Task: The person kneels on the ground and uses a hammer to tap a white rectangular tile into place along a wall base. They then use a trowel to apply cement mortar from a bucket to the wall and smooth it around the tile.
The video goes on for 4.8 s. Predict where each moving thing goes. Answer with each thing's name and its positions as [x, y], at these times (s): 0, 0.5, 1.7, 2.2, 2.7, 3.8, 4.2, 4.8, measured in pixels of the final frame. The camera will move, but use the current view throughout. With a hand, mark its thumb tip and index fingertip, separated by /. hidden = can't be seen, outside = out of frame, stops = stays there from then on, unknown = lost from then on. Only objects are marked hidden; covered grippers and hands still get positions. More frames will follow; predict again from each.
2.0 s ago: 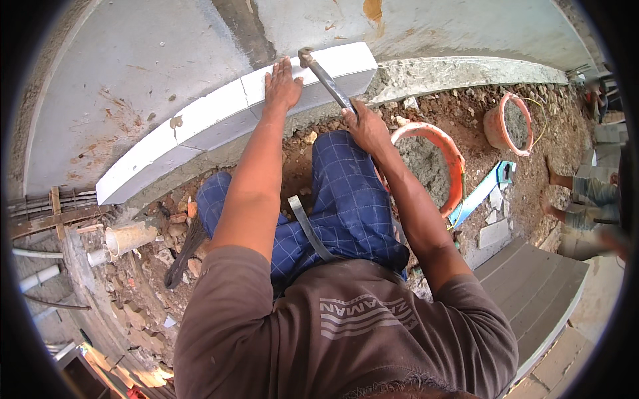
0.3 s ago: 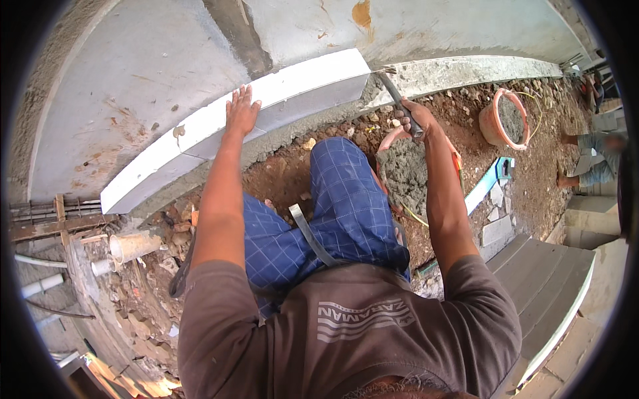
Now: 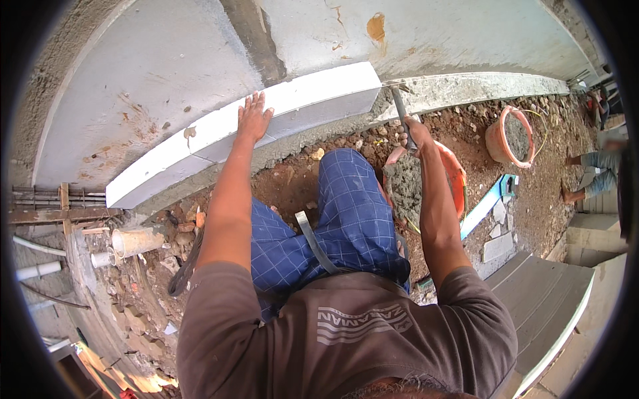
metal claw hammer: [401, 111] [383, 110] [330, 99] [312, 110] [459, 175] [437, 85] [406, 70] [351, 103]
right hand: [402, 119]/[399, 124] [386, 144]/[394, 126] [339, 134]/[343, 112] [329, 142]/[333, 119] [454, 202]/[460, 187] [428, 131]/[439, 106] [382, 114]/[395, 106] [365, 129]/[376, 126]

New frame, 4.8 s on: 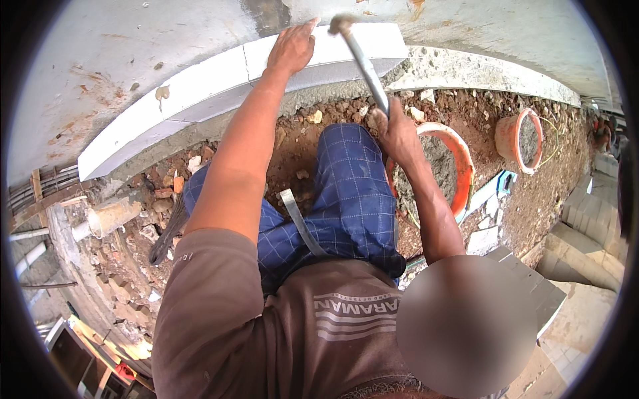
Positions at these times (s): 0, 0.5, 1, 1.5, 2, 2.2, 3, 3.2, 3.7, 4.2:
metal claw hammer: [365, 68] hidden [354, 22] [338, 55] [339, 71] [404, 74] [417, 88] [413, 88] [425, 116] outside
left hand: [309, 35]/[312, 18] [278, 42]/[278, 27] [275, 49]/[275, 33] [276, 45]/[277, 29] [277, 48]/[277, 32] [276, 56]/[272, 33] [270, 77]/[273, 33] [272, 77]/[274, 34] [274, 78]/[272, 38] [223, 73]/[211, 55]
right hand: [380, 105]/[391, 100] [541, 93]/[508, 35] [372, 78]/[375, 80] [358, 93]/[368, 94] [360, 111]/[372, 109] [406, 120]/[400, 114] [428, 100]/[421, 106] [424, 100]/[418, 106] [426, 138]/[421, 134] [308, 123]/[308, 58]

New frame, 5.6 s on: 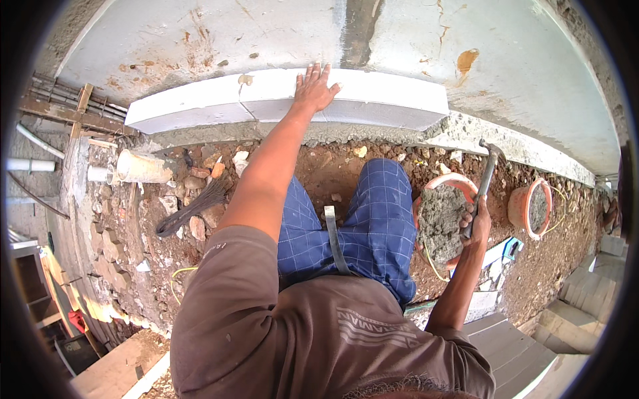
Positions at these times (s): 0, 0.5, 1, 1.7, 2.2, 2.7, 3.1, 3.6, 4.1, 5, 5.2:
metal claw hammer: [484, 185] [456, 146] [447, 147] [394, 145] [391, 147] [400, 141] [404, 161] [382, 141] [369, 161] [340, 152] [343, 138]
right hand: [483, 196]/[474, 193] [459, 156]/[448, 160] [451, 155]/[440, 158] [394, 141]/[388, 141] [396, 144]/[388, 141] [404, 141]/[398, 140] [406, 152]/[400, 152] [386, 145]/[381, 144] [396, 178]/[402, 173] [364, 154]/[372, 149] [364, 146]/[372, 142]

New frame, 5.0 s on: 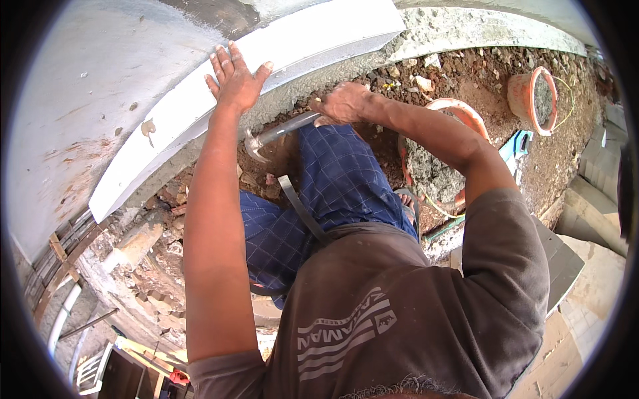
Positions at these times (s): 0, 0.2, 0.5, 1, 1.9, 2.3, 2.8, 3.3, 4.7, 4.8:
metal claw hammer: [288, 127] [284, 109] [282, 129] [281, 102] [236, 99] [243, 98] [360, 43] [372, 47] [480, 174] [480, 175]
left hand: [270, 64]/[227, 46] [272, 64]/[229, 44] [254, 60]/[215, 44] [238, 70]/[198, 68] [197, 99]/[160, 105] [197, 101]/[160, 106] [237, 73]/[219, 53] [240, 75]/[223, 57] [274, 221]/[252, 180] [277, 222]/[255, 182]
right hand: [315, 117]/[323, 102] [311, 107]/[319, 93] [312, 124]/[315, 103] [309, 100]/[314, 82] [274, 122]/[291, 126] [283, 123]/[298, 125] [379, 94]/[373, 95] [381, 91]/[378, 88] [485, 166]/[477, 161] [485, 168]/[477, 162]

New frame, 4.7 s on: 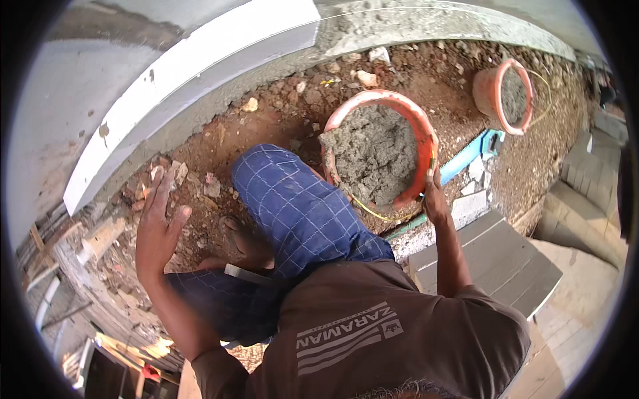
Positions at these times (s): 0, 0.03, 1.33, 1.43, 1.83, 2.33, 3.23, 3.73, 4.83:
mortar trowel: hidden hidden [212, 300] [212, 305] [203, 299] [208, 294] [187, 138] [206, 111] [208, 138]
left hand: [185, 208]/[169, 170] [187, 209]/[171, 172] [166, 342]/[158, 342] [170, 344]/[162, 344] [170, 343]/[160, 343] [164, 338]/[152, 337] [194, 342]/[173, 332] [194, 340]/[169, 326] [214, 311]/[177, 292]
right hand: [436, 166]/[430, 161] [435, 167]/[430, 162] [218, 285]/[213, 280] [219, 288]/[217, 283] [213, 276]/[204, 274] [212, 275]/[203, 276] [203, 137]/[206, 122] [225, 111]/[230, 94] [228, 129]/[232, 113]

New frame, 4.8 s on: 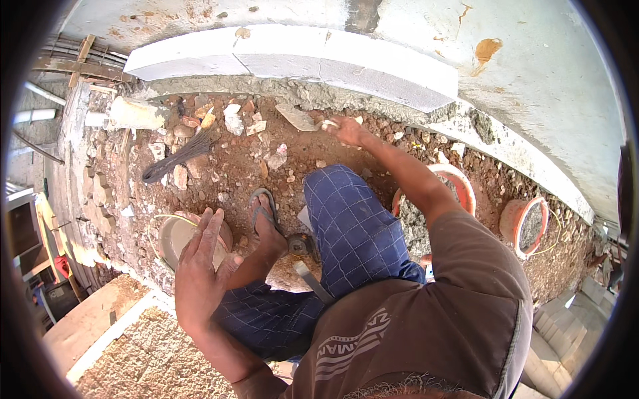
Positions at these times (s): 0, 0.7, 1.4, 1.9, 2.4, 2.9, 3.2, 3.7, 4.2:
mortar trowel: [303, 122] [298, 117] [375, 109] [430, 138] [377, 124] [371, 118] [391, 115] [413, 121] [449, 143]
left hand: [243, 259]/[216, 213] [253, 260]/[227, 213] [251, 254]/[229, 208] [241, 260]/[221, 215] [247, 265]/[221, 227] [254, 255]/[238, 212] [252, 253]/[234, 212] [249, 254]/[231, 217] [245, 251]/[230, 211]
right hand: [327, 127]/[332, 118] [318, 125]/[324, 120] [398, 120]/[403, 112] [452, 146]/[451, 146] [399, 128]/[403, 120] [393, 124]/[396, 116] [412, 123]/[414, 118] [438, 132]/[441, 123] [472, 152]/[470, 150]

